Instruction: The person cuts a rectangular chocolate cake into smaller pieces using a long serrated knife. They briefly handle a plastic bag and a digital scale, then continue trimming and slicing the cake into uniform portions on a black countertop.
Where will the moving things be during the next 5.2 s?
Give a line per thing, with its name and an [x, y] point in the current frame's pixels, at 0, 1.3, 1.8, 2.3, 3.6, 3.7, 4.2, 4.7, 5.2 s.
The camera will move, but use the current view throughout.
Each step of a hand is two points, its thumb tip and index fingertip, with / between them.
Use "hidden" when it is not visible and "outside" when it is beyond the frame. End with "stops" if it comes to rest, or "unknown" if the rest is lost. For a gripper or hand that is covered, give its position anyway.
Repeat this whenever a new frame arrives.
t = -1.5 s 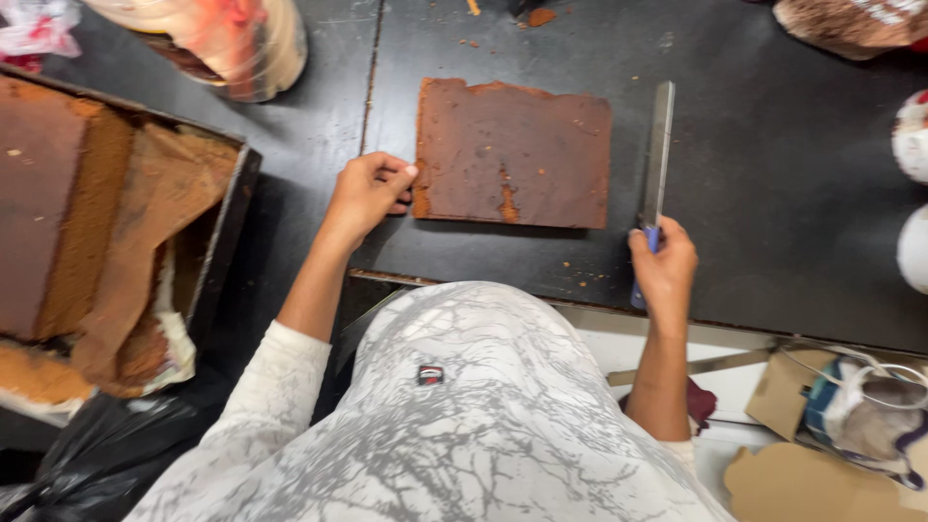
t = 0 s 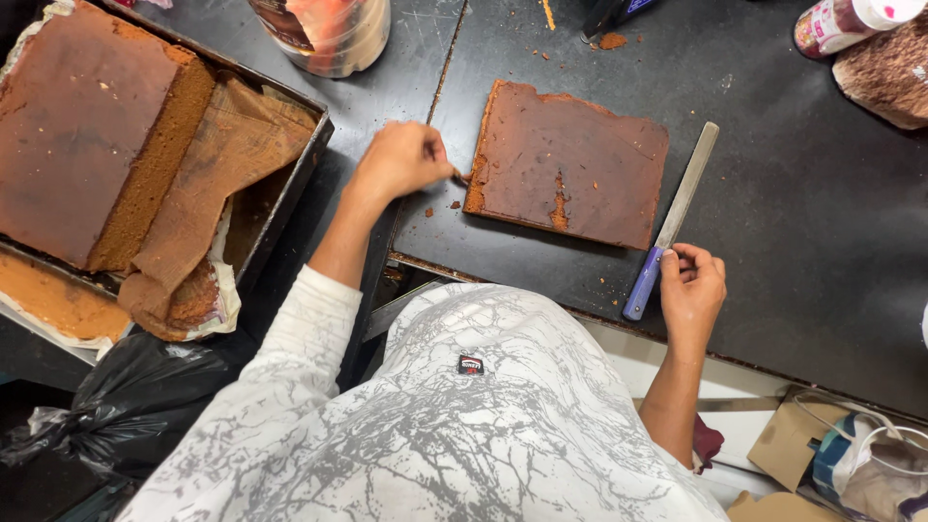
chocolate cake slab: [567, 164] [567, 164] [567, 164] [579, 181] [598, 179] stops
long serrated knife with purple handle: [671, 222] [671, 222] [671, 222] [679, 223] [572, 223] [572, 224] [570, 219] stops
scrap of brown baking paper: [460, 178] [677, 226] [753, 305] hidden [705, 272] stops
left hand: [447, 166]/[438, 161] [666, 217]/[663, 204] [601, 239]/[599, 170] [570, 123]/[551, 105] [585, 133]/[579, 114] [591, 130]/[585, 110] [591, 132]/[581, 116] [597, 132]/[586, 115] [589, 129]/[580, 108]
right hand: [669, 254]/[677, 247] [676, 245]/[700, 222] [766, 303]/[776, 290] [662, 271]/[702, 236] [570, 281]/[591, 241] stops

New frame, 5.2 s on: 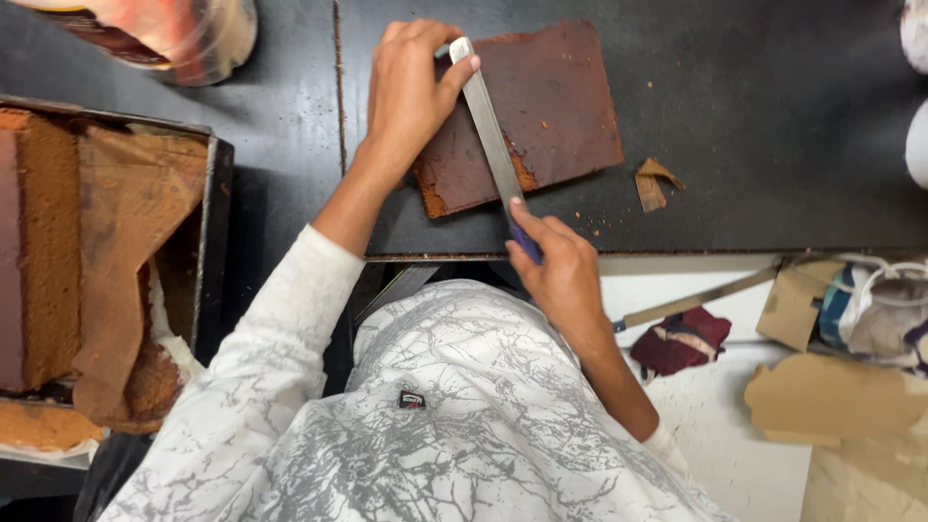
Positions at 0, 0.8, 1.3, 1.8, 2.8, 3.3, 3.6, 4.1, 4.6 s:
long serrated knife with purple handle: [496, 155] [537, 136] [538, 134] [576, 127] [762, 232] [796, 161] [689, 113] [600, 113] [571, 103]
left hand: [475, 60]/[457, 36] [410, 174]/[406, 167] [474, 130]/[434, 42] [544, 119]/[504, 17] [539, 111]/[527, 25] [540, 104]/[525, 25] [560, 101]/[533, 24] [555, 89]/[539, 21] [542, 89]/[529, 20]
right hand: [510, 243]/[515, 196] [598, 150]/[561, 128] [585, 144]/[553, 126] [599, 147]/[572, 122] [703, 280]/[709, 258] [704, 217]/[728, 183] [633, 191]/[660, 153] [589, 185]/[603, 152] [570, 187]/[583, 153]

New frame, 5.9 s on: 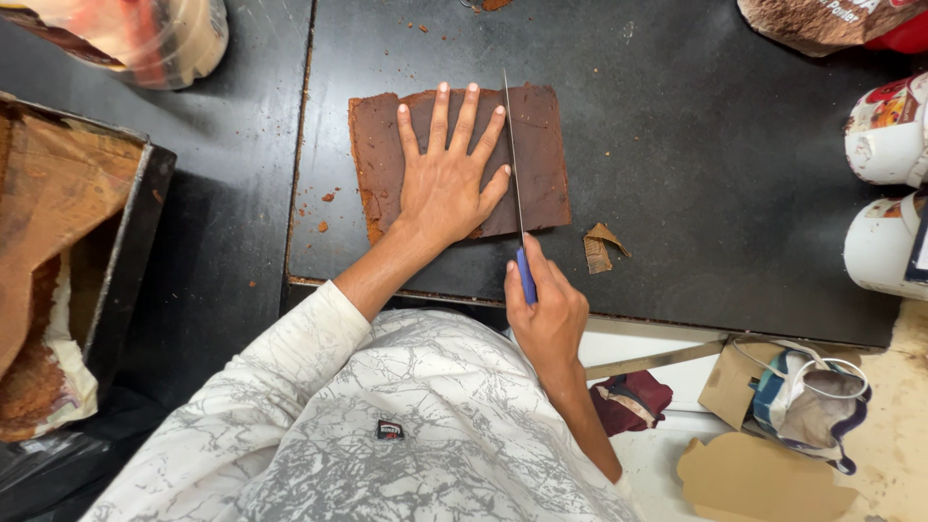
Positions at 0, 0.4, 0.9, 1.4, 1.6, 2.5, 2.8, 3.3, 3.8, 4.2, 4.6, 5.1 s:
chocolate cake slab: [458, 162] [458, 162] [458, 162] [458, 162] [458, 162] [445, 177] [462, 176] [462, 176] [453, 179] [461, 162] [431, 166] [468, 154]
long serrated knife with purple handle: [519, 203] [519, 202] [517, 209] [518, 216] [520, 231] [524, 225] [528, 227] [523, 218] [529, 230] [536, 217] [541, 209] [522, 194]
left hand: [506, 169]/[499, 111] [506, 172]/[498, 113] [506, 173]/[498, 110] [507, 171]/[498, 111] [508, 170]/[499, 109] [507, 151]/[492, 100] [512, 151]/[498, 99] [509, 148]/[494, 87] [418, 158]/[401, 152] [448, 150]/[403, 114] [447, 149]/[433, 97] [502, 156]/[495, 96]
right hand: [514, 262]/[529, 232] [517, 257]/[529, 226] [517, 263]/[528, 231] [515, 271]/[527, 241] [514, 276]/[527, 246] [525, 275]/[537, 248] [528, 275]/[537, 241] [528, 271]/[538, 242] [525, 277]/[537, 245] [528, 280]/[542, 249] [529, 273]/[543, 244] [519, 256]/[533, 227]

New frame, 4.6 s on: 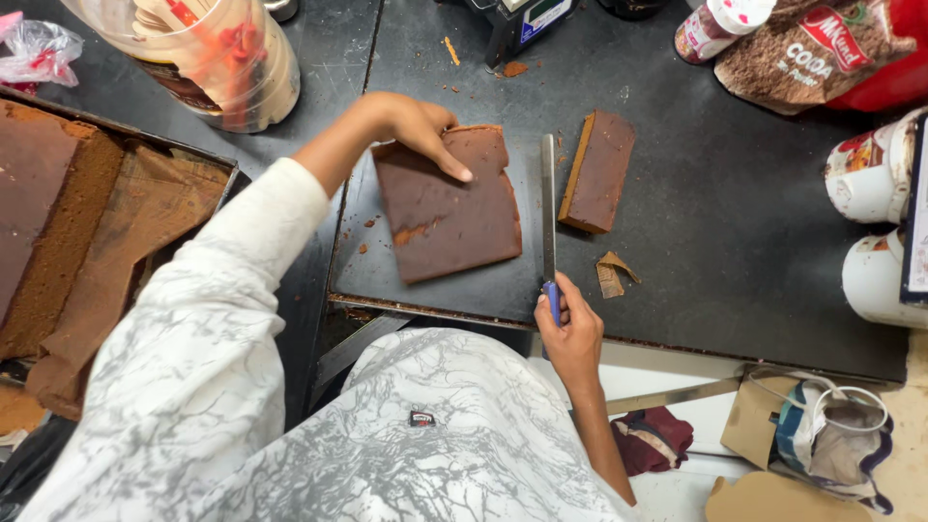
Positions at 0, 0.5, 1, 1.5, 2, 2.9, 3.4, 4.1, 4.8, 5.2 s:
chocolate cake slab: [448, 203] [481, 192] stops
long serrated knife with purple handle: [550, 239] [528, 222] [529, 243] [532, 223] [626, 224] [798, 399] [798, 397] [780, 386] [775, 390] [765, 386]
left hand: [460, 186]/[451, 148] [510, 191]/[502, 142] [515, 193]/[510, 143] [522, 191]/[515, 141] [555, 194]/[552, 142] [604, 311]/[615, 250] [602, 311]/[612, 254] [603, 311]/[614, 256] [597, 311]/[606, 255] [596, 310]/[606, 254]
right hand: [541, 299]/[553, 272] [528, 279]/[540, 252] [528, 291]/[538, 261] [532, 283]/[543, 255] [608, 300]/[626, 274] [735, 434]/[765, 426] [733, 430]/[767, 424] [719, 423]/[745, 415] [712, 427]/[742, 419] [704, 423]/[734, 415]

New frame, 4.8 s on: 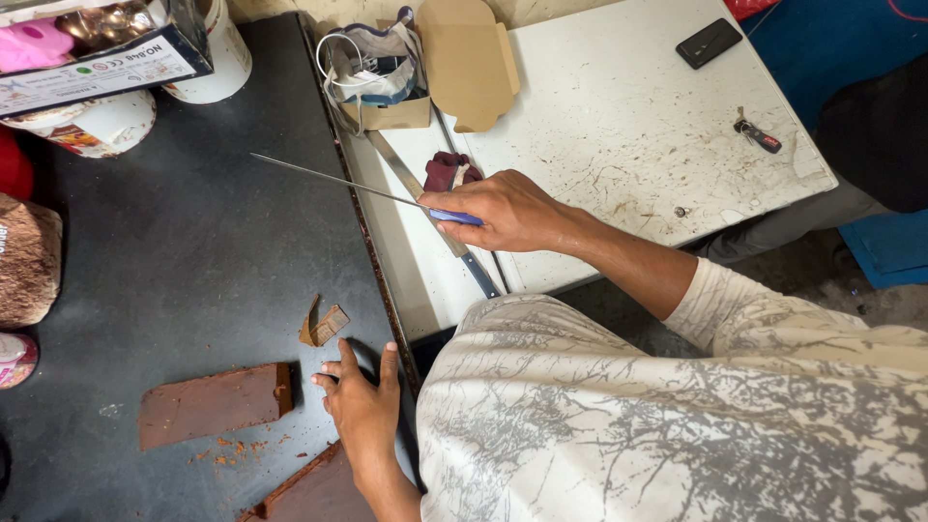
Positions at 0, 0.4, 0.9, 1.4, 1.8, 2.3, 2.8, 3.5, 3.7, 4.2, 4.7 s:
long serrated knife with purple handle: [380, 193] [381, 195] [380, 199] [378, 204] [376, 213] [376, 221] [370, 227] [372, 253] [363, 262] [336, 349] [355, 456]
left hand: [395, 346]/[341, 348] [395, 347]/[340, 347] [395, 346]/[342, 348] [397, 345]/[346, 344] [396, 350]/[345, 348] [398, 357]/[348, 358] [400, 357]/[350, 358] [421, 355]/[374, 354] [419, 347]/[373, 344] [329, 460]/[282, 481] [341, 462]/[292, 490]
right hand: [445, 231]/[424, 204] [447, 233]/[425, 205] [443, 234]/[424, 209] [442, 238]/[421, 213] [441, 247]/[419, 222] [437, 252]/[417, 229] [434, 256]/[412, 233] [431, 272]/[409, 252] [430, 282]/[404, 259] [407, 351]/[377, 337] [415, 435]/[384, 428]

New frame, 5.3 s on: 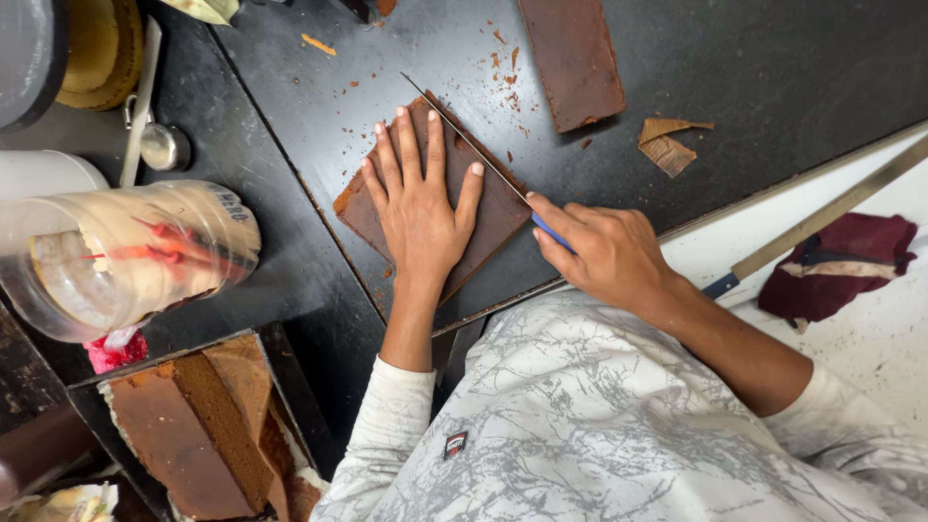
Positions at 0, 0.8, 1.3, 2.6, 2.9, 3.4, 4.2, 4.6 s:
chocolate cake slab: [432, 200] [432, 200] [432, 200] [412, 172] [400, 186] [408, 185] [423, 180] [423, 180]
long serrated knife with purple handle: [500, 173] [505, 167] [536, 195] [467, 127] [480, 90] [505, 133] [493, 153] [489, 141]
long thin cake trimming: hidden [504, 162] [514, 158] [531, 89] stops
small cake trimming: hidden [462, 102] [469, 58] stops
left hand: [477, 168]/[432, 114] [485, 166]/[440, 112] [484, 162]/[439, 108] [377, 166]/[332, 154] [291, 196]/[232, 193] [372, 198]/[305, 198] [469, 131]/[430, 90] [471, 126]/[430, 86]
right hand: [545, 239]/[540, 202] [554, 246]/[548, 207] [577, 262]/[568, 223] [485, 181]/[482, 173] [496, 153]/[492, 145] [524, 189]/[519, 175] [530, 211]/[525, 177] [530, 205]/[526, 170]

